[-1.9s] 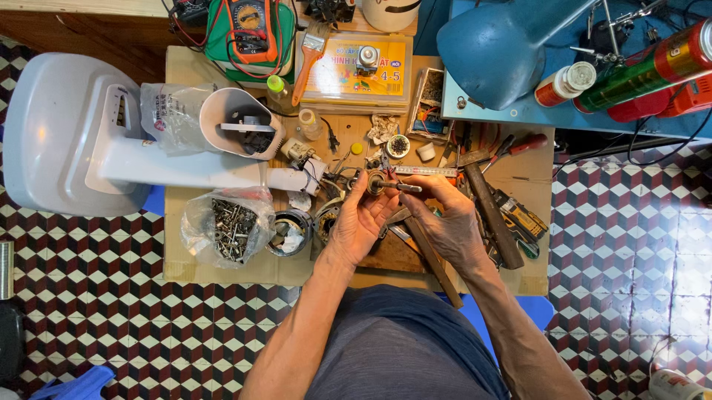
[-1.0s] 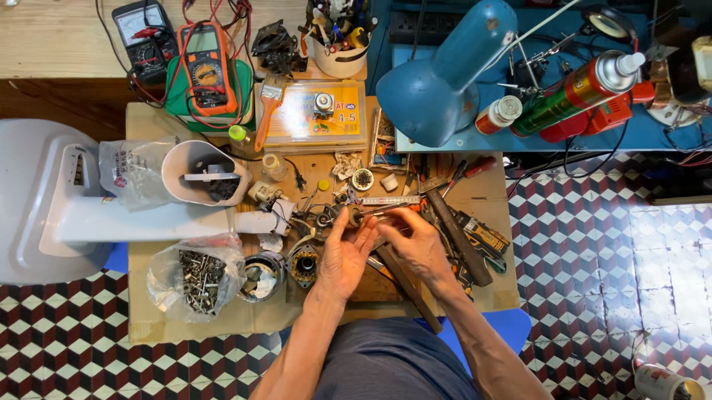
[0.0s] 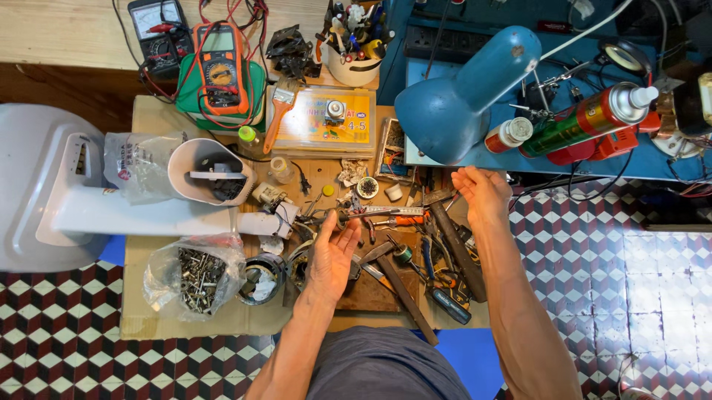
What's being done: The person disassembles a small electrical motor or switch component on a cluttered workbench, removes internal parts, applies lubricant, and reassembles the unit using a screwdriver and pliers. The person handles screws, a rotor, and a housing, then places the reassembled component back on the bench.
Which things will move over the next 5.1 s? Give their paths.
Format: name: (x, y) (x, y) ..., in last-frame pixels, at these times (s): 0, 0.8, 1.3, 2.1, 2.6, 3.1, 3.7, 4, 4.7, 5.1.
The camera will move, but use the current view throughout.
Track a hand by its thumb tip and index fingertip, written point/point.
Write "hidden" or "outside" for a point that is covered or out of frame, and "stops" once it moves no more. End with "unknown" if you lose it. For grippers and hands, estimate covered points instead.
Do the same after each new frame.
silver rotor on steel shaft: (337, 226) (328, 229) (339, 228) (352, 232) (355, 232) (361, 236) (332, 256) (334, 267) (352, 275) (349, 273)
left hand: (334, 215)/(337, 220) (327, 230)/(325, 224) (341, 235)/(338, 228) (356, 239)/(356, 229) (357, 239)/(357, 227) (364, 238)/(362, 230) (328, 258)/(330, 253) (329, 268)/(333, 265) (347, 275)/(353, 271) (343, 272)/(347, 268)
right hand: (471, 165)/(471, 170) (401, 226)/(399, 220) (391, 230)/(388, 225) (374, 228)/(371, 225) (379, 232)/(375, 228) (453, 259)/(446, 249) (435, 265)/(436, 258) (426, 260)/(427, 251) (421, 258)/(426, 258) (421, 258)/(427, 257)

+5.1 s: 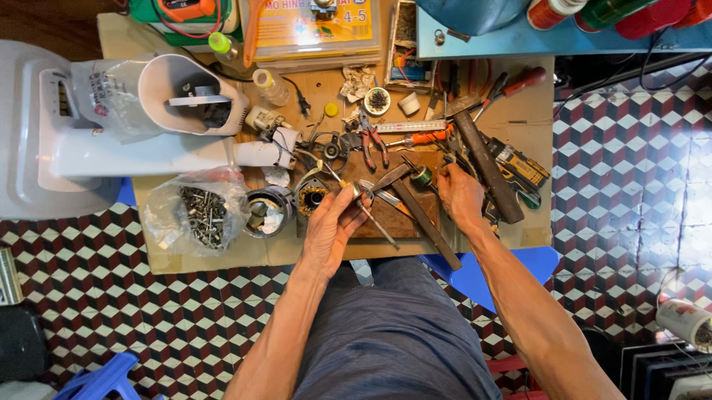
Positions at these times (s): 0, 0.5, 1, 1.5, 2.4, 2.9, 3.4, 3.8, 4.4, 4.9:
silver rotor on steel shaft: (354, 193) (341, 160) (342, 155) (306, 144) (316, 121) (329, 117) (350, 148) (352, 157) (361, 143) (337, 144)
small metal spacer sleeve: (458, 34) (458, 34) (458, 34) (458, 34) hidden hidden (367, 115) (367, 134) hidden hidden
left hand: (346, 192)/(352, 189) (338, 165)/(337, 158) (340, 155)/(340, 151) (302, 145)/(305, 145) (305, 120)/(311, 120) (323, 113)/(331, 111) (362, 158)/(357, 133) (367, 168)/(359, 132) (363, 146)/(357, 128) (321, 133)/(329, 133)
right hand: (441, 175)/(448, 174) (447, 179)/(439, 169) (455, 182)/(453, 171) (469, 166)/(467, 163) (425, 95)/(428, 103) (421, 115)/(423, 118) (384, 112)/(379, 116) (383, 135)/(376, 134) (469, 91)/(469, 83) (517, 41)/(512, 40)

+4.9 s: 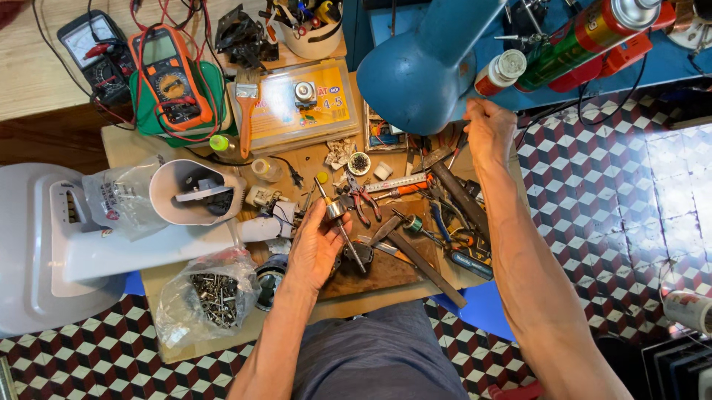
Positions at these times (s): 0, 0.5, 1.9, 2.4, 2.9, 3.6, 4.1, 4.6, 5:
silver rotor on steel shaft: (334, 210) (335, 226) (368, 203) stops
green rotor on steel shaft: (414, 223) (411, 218) (393, 199) stops
left hand: (319, 204)/(325, 201) (323, 222)/(328, 214) (357, 191)/(358, 188) (359, 189)/(361, 186) stops
right hand: (472, 102)/(468, 100) (412, 229)/(423, 218) (401, 203)/(394, 187) stops

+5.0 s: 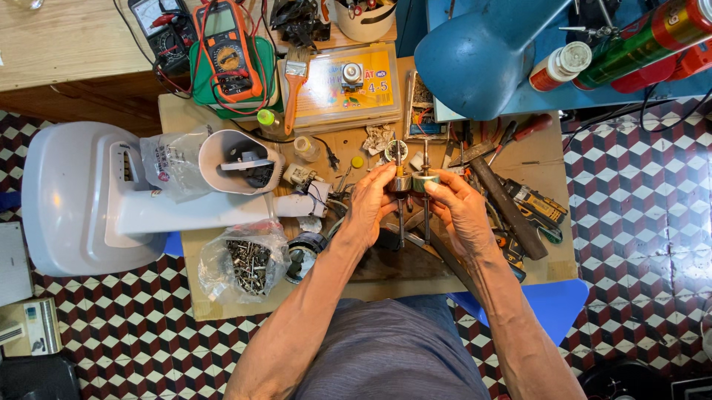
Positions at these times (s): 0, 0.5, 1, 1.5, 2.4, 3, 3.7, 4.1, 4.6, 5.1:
silver rotor on steel shaft: (400, 184) (398, 187) (377, 191) (365, 204) (362, 202) (397, 148) (414, 139) (356, 164) (368, 196) (389, 215)
green rotor on steel shaft: (425, 182) (422, 186) (454, 201) (444, 201) stops
left hand: (390, 169)/(395, 163) (392, 172)/(396, 170) (370, 174)/(378, 177) (356, 187)/(365, 190) (352, 186)/(364, 187) (411, 125)/(415, 130) (427, 113)/(433, 118) (358, 136)/(364, 139) (377, 194)/(371, 181) (403, 225)/(393, 183)
right hand: (431, 184)/(425, 173) (428, 189)/(422, 177) (446, 205)/(461, 192) (453, 99)/(464, 103) (462, 95)/(463, 106) (448, 116)/(455, 114) (451, 119)/(454, 117) (480, 101)/(480, 106) (419, 175)/(419, 176) (410, 212)/(404, 207)

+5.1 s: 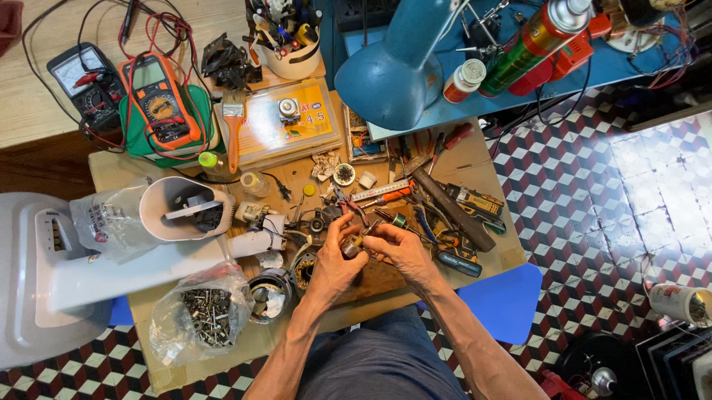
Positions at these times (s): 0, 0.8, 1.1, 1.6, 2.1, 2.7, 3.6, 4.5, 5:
silver rotor on steel shaft: (350, 247) (368, 265) (373, 273) (389, 279) (383, 278) (378, 280) (341, 272) (340, 269) (333, 266)
left hand: (366, 254)/(348, 214) (383, 270)/(365, 243) (392, 273)/(367, 246) (410, 285)/(380, 256) (403, 282)/(375, 254) (397, 282)/(374, 260) (326, 272)/(326, 272) (334, 270)/(333, 264) (327, 265)/(327, 259)
right hand: (370, 240)/(364, 236) (378, 255)/(376, 256) (389, 265)/(381, 262) (404, 269)/(393, 263) (405, 260)/(396, 252) (409, 246)/(400, 239) (414, 252)/(406, 245) (416, 252)/(408, 243) (412, 216)/(407, 211)

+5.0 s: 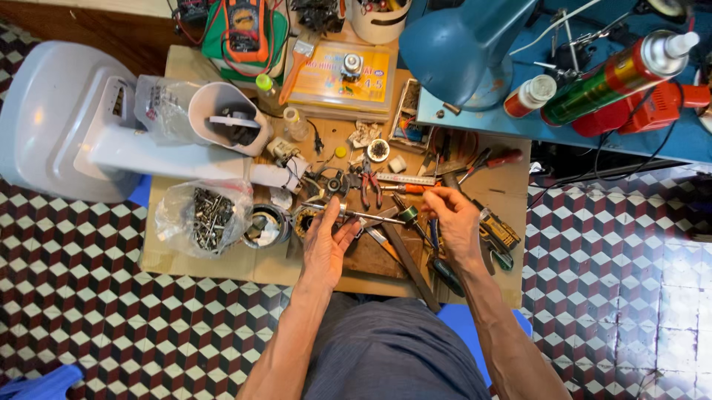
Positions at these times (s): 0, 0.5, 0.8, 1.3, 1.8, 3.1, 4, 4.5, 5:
silver rotor on steel shaft: (338, 211) (344, 197) (348, 195) (373, 187) (371, 189) (355, 185) (358, 183) (358, 182) (371, 179)
left hand: (333, 205)/(335, 205) (338, 191)/(339, 191) (341, 189)/(342, 189) (365, 185)/(368, 179) (362, 186)/(368, 186) (347, 178)/(350, 180) (350, 177)/(356, 177) (351, 173)/(357, 174) (368, 176)/(366, 167)
right hand: (429, 198)/(427, 193) (457, 124)/(459, 124) (456, 126)/(464, 118) (399, 214)/(407, 185) (386, 204)/(391, 189) (399, 209)/(400, 200) (400, 207)/(400, 198) (402, 205)/(402, 196) (417, 207)/(412, 199)

